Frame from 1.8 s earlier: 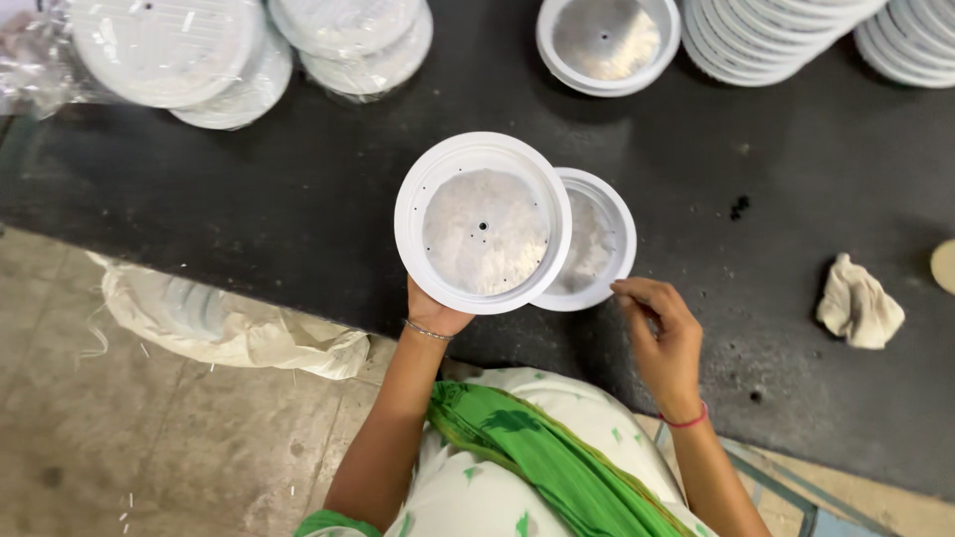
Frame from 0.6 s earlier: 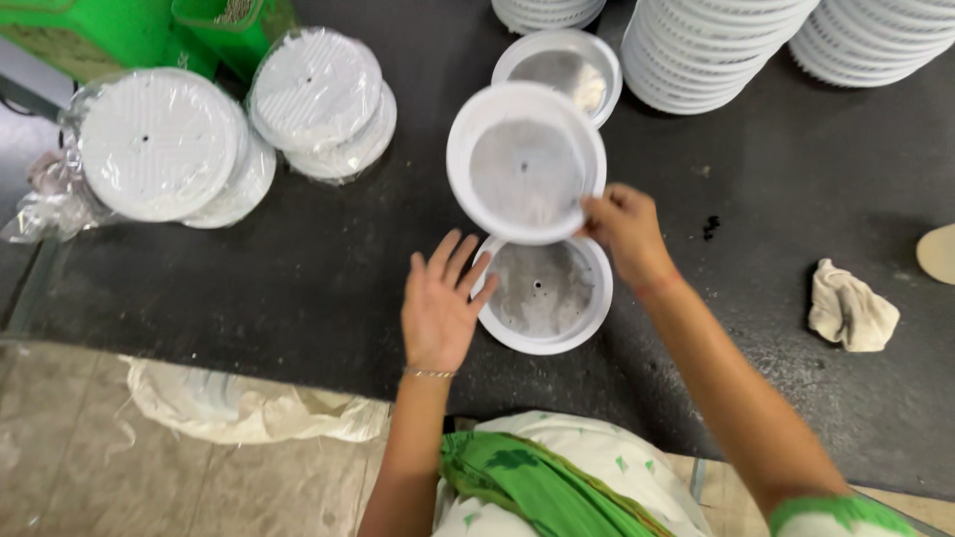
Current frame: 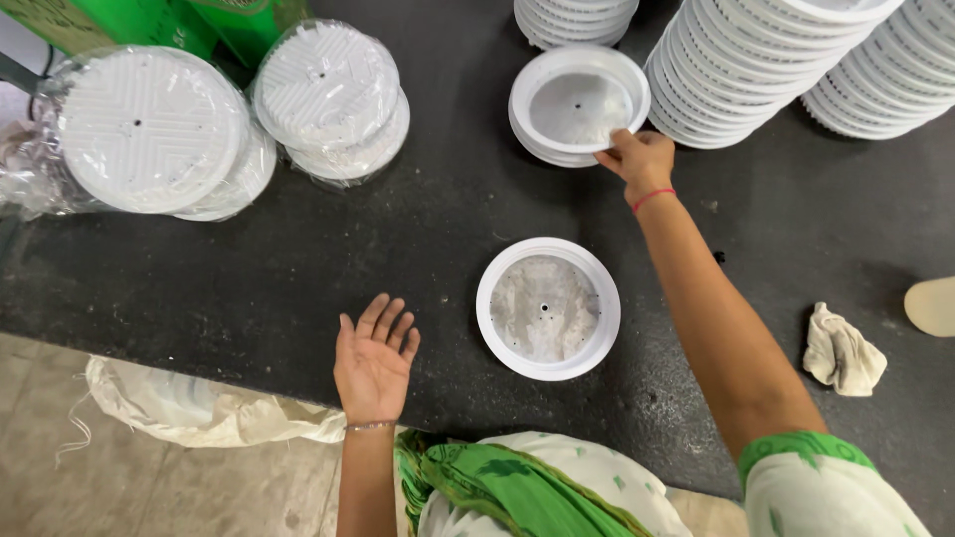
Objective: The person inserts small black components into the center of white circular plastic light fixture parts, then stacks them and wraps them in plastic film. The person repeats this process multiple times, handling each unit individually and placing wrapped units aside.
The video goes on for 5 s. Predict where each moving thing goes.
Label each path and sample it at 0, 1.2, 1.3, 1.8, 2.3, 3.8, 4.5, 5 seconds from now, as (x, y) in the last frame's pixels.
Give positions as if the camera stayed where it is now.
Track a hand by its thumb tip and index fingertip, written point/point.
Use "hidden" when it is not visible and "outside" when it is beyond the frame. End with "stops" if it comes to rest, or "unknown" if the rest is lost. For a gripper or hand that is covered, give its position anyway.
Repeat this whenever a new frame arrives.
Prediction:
white round fixture housing: (548, 307) (547, 313) (548, 313) (555, 262) (541, 229) (573, 94) stops
white round fixture housing: (325, 82) (325, 82) (325, 82) (325, 82) (325, 82) (311, 77) (452, 243) (473, 322)
white round fixture housing: hidden hidden hidden hidden hidden hidden (469, 252) (459, 322)
clear plastic wrapper: (325, 82) (325, 82) (325, 82) (325, 82) (325, 82) (319, 82) (459, 248) (467, 321)
left hand: (342, 320)/(384, 299) (396, 318)/(436, 309) (393, 323)/(433, 314) (331, 369)/(373, 347) (281, 350)/(325, 328) (297, 111)/(267, 111) (426, 231)/(405, 197) (477, 328)/(456, 278)
right hand: (615, 129)/(615, 140) (570, 413)/(560, 388) (568, 405)/(556, 381) (609, 316)/(601, 303) (607, 267)/(591, 250) (408, 64)/(420, 70) (468, 247)/(497, 193) (502, 349)/(493, 303)

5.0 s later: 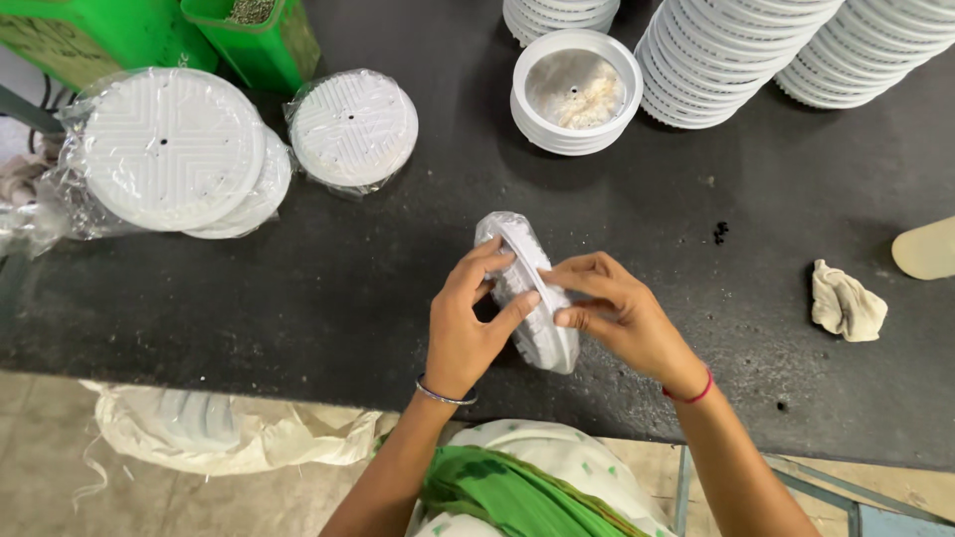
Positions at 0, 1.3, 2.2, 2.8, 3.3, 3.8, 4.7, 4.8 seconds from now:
white round fixture housing: (534, 291) (592, 302) (616, 333) (665, 345) (686, 329) (677, 325) (635, 315) (625, 295)
white round fixture housing: (515, 297) (538, 309) (585, 342) (651, 353) (680, 337) (672, 331) (630, 322) (623, 302)
clear plastic wrapper: (527, 292) (574, 303) (617, 335) (666, 334) (685, 321) (705, 331) (627, 306) (553, 283)
left hand: (536, 299)/(509, 254) (536, 328)/(543, 265) (610, 238)/(614, 232) (717, 251)/(723, 245) (722, 235)/(728, 231) (722, 243)/(730, 237) (539, 259)/(535, 260) (494, 261)/(492, 260)
right hand: (558, 317)/(544, 276) (611, 305)/(610, 294) (715, 285)/(706, 284) (662, 332)/(705, 278) (717, 390)/(714, 369) (759, 439)/(766, 426) (698, 317)/(691, 324) (689, 315)/(680, 320)

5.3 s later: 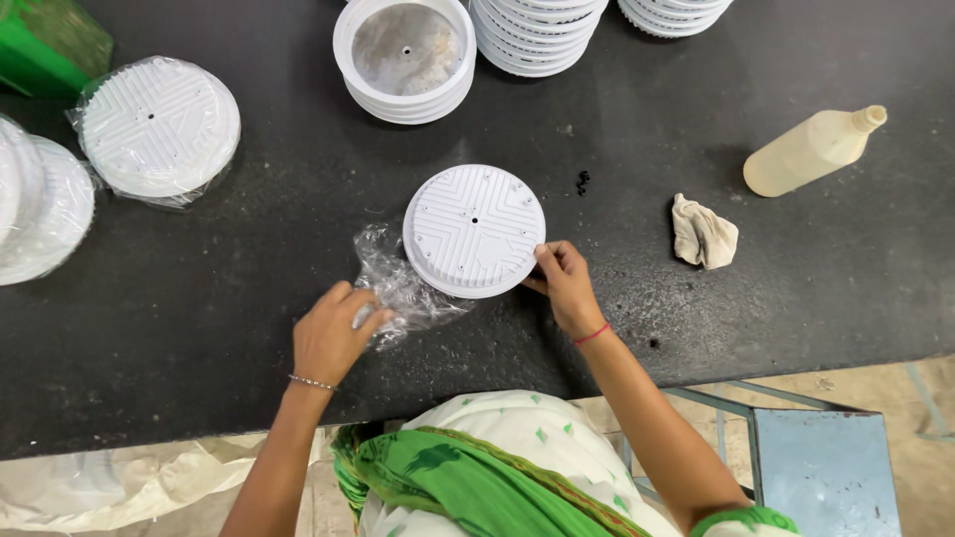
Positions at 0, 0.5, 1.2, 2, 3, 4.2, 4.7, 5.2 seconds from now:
white round fixture housing: (475, 227) (474, 226) (474, 226) (474, 226) (474, 226) (520, 238) (544, 148) (397, 27)
clear plastic wrapper: (397, 286) (304, 285) (323, 290) (329, 295) (346, 303) (444, 339) (361, 317) (312, 351)
small black grommet: hidden hidden (585, 207) (482, 221) (482, 222) (526, 232) (531, 152) (398, 34)
left hand: (387, 315)/(370, 301) (256, 306)/(258, 289) (293, 291)/(286, 299) (293, 299)/(301, 293) (334, 282)/(326, 296) (438, 300)/(444, 263) (365, 282)/(351, 273) (297, 315)/(286, 312)
right hand: (540, 249)/(533, 256) (553, 240)/(552, 241) (588, 207)/(589, 198) (495, 226)/(491, 210) (498, 207)/(498, 159) (589, 225)/(575, 231) (607, 182)/(603, 161) (420, 89)/(405, 80)

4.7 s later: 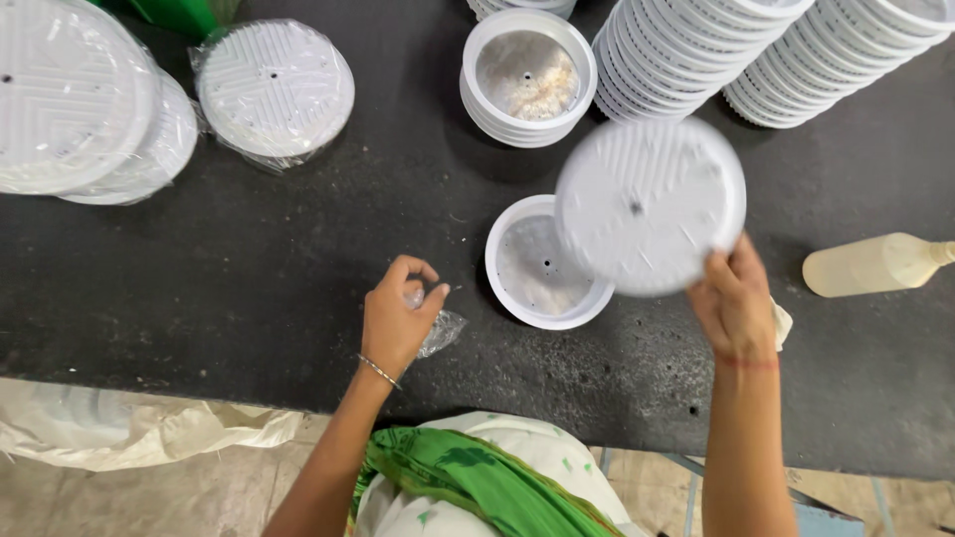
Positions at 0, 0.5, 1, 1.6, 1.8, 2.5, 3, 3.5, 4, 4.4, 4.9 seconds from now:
white round fixture housing: (649, 207) (535, 57) (533, 83) stops
white round fixture housing: (549, 263) (549, 263) (549, 263) (554, 261) (552, 260) (497, 293) stops
clear plastic wrapper: (433, 324) (377, 345) (420, 338) (509, 325) (486, 325) (437, 358) (431, 360) (438, 362) stops
small black grommet: (636, 207) (533, 65) stops
small black grommet: hidden hidden hidden hidden (652, 237) (608, 260) (609, 259) (519, 284) (513, 289) stops
left hand: (445, 290)/(433, 278) (370, 306)/(360, 302) (421, 299)/(412, 290) (522, 313)/(534, 304) (507, 279)/(502, 261) (439, 298)/(438, 294) (440, 302)/(441, 294) (449, 302)/(449, 294) stops
right hand: (703, 254)/(702, 233) (537, 119)/(526, 107) (525, 149)/(521, 117) (671, 277)/(673, 263) (669, 242)/(671, 235) (613, 262)/(613, 257) (614, 264)/(619, 254) (528, 295)/(525, 280) (515, 301)/(512, 287) (525, 287)/(525, 266) (515, 297)/(495, 220)

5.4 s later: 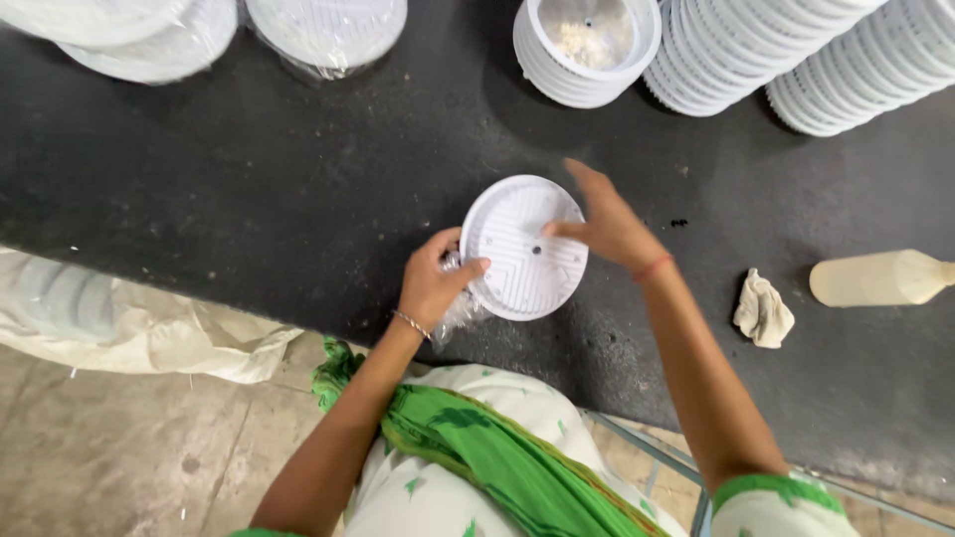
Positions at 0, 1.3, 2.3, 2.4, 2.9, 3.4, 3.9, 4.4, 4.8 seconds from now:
white round fixture housing: (524, 248) (513, 254) (509, 256) (508, 256) (605, 11) (605, 4) (592, 14) stops
clear plastic wrapper: (460, 306) (363, 269) (359, 267) (360, 266) (363, 263) (363, 274) hidden hidden hidden
small black grommet: (536, 249) (510, 255) (509, 257) (507, 257) (601, 13) (598, 10) (596, 12) stops
left hand: (486, 263)/(473, 235) (346, 218)/(341, 227) (344, 217)/(337, 239) (345, 217)/(337, 239) (353, 215)/(343, 233) (354, 302)/(354, 263) (207, 356)/(194, 340) (244, 256)/(221, 232) (187, 302)/(160, 296)
right hand: (552, 230)/(567, 166) (595, 271)/(598, 258) (572, 269)/(573, 268) (565, 265)/(568, 264) (645, 59)/(647, 74) (644, 40)/(644, 51) (609, 109)/(611, 113) (588, 208)/(591, 208) (444, 126)/(443, 130)

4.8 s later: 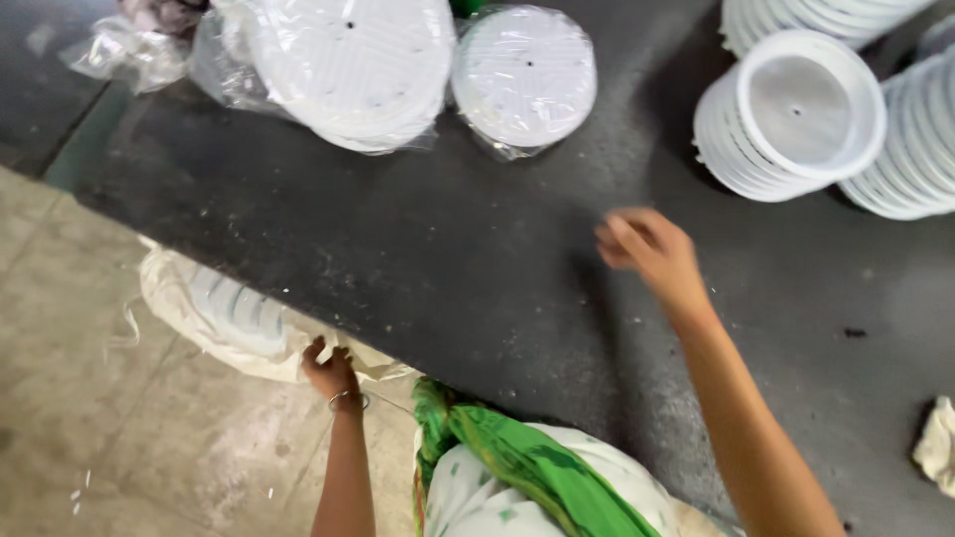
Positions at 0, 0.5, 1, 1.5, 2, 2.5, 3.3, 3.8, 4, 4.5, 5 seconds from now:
white round fixture housing: (524, 75) (530, 80) (708, 330) (925, 510) outside (930, 519) (865, 477) (860, 478) (853, 477) (713, 393) (713, 414)
white round fixture housing: hidden (522, 92) (667, 322) (785, 448) (793, 469) (773, 450) (774, 435) (766, 435) (763, 436) (663, 373) (686, 388)
clear plastic wrapper: (524, 79) (530, 86) (703, 333) (925, 515) outside (917, 520) (887, 482) (835, 453) (882, 484) (729, 398) (724, 413)
left hand: (334, 336)/(314, 327) (256, 387)/(235, 378) (551, 316)/(544, 295) (819, 455)/(810, 389) (817, 467)/(810, 442) (775, 426)/(771, 417) (823, 402)/(813, 393) (844, 398)/(822, 385) (842, 385)/(823, 373) (629, 290)/(607, 289) (615, 301)/(615, 309)
right hand: (623, 223)/(614, 220) (568, 117)/(564, 118) (739, 366)/(733, 341) (826, 503)/(840, 463) (824, 486)/(830, 462) (849, 465)/(866, 462) (786, 470)/(799, 423) (792, 440)/(781, 415) (843, 480)/(807, 457) (750, 394)/(737, 387) (778, 404)/(774, 392)

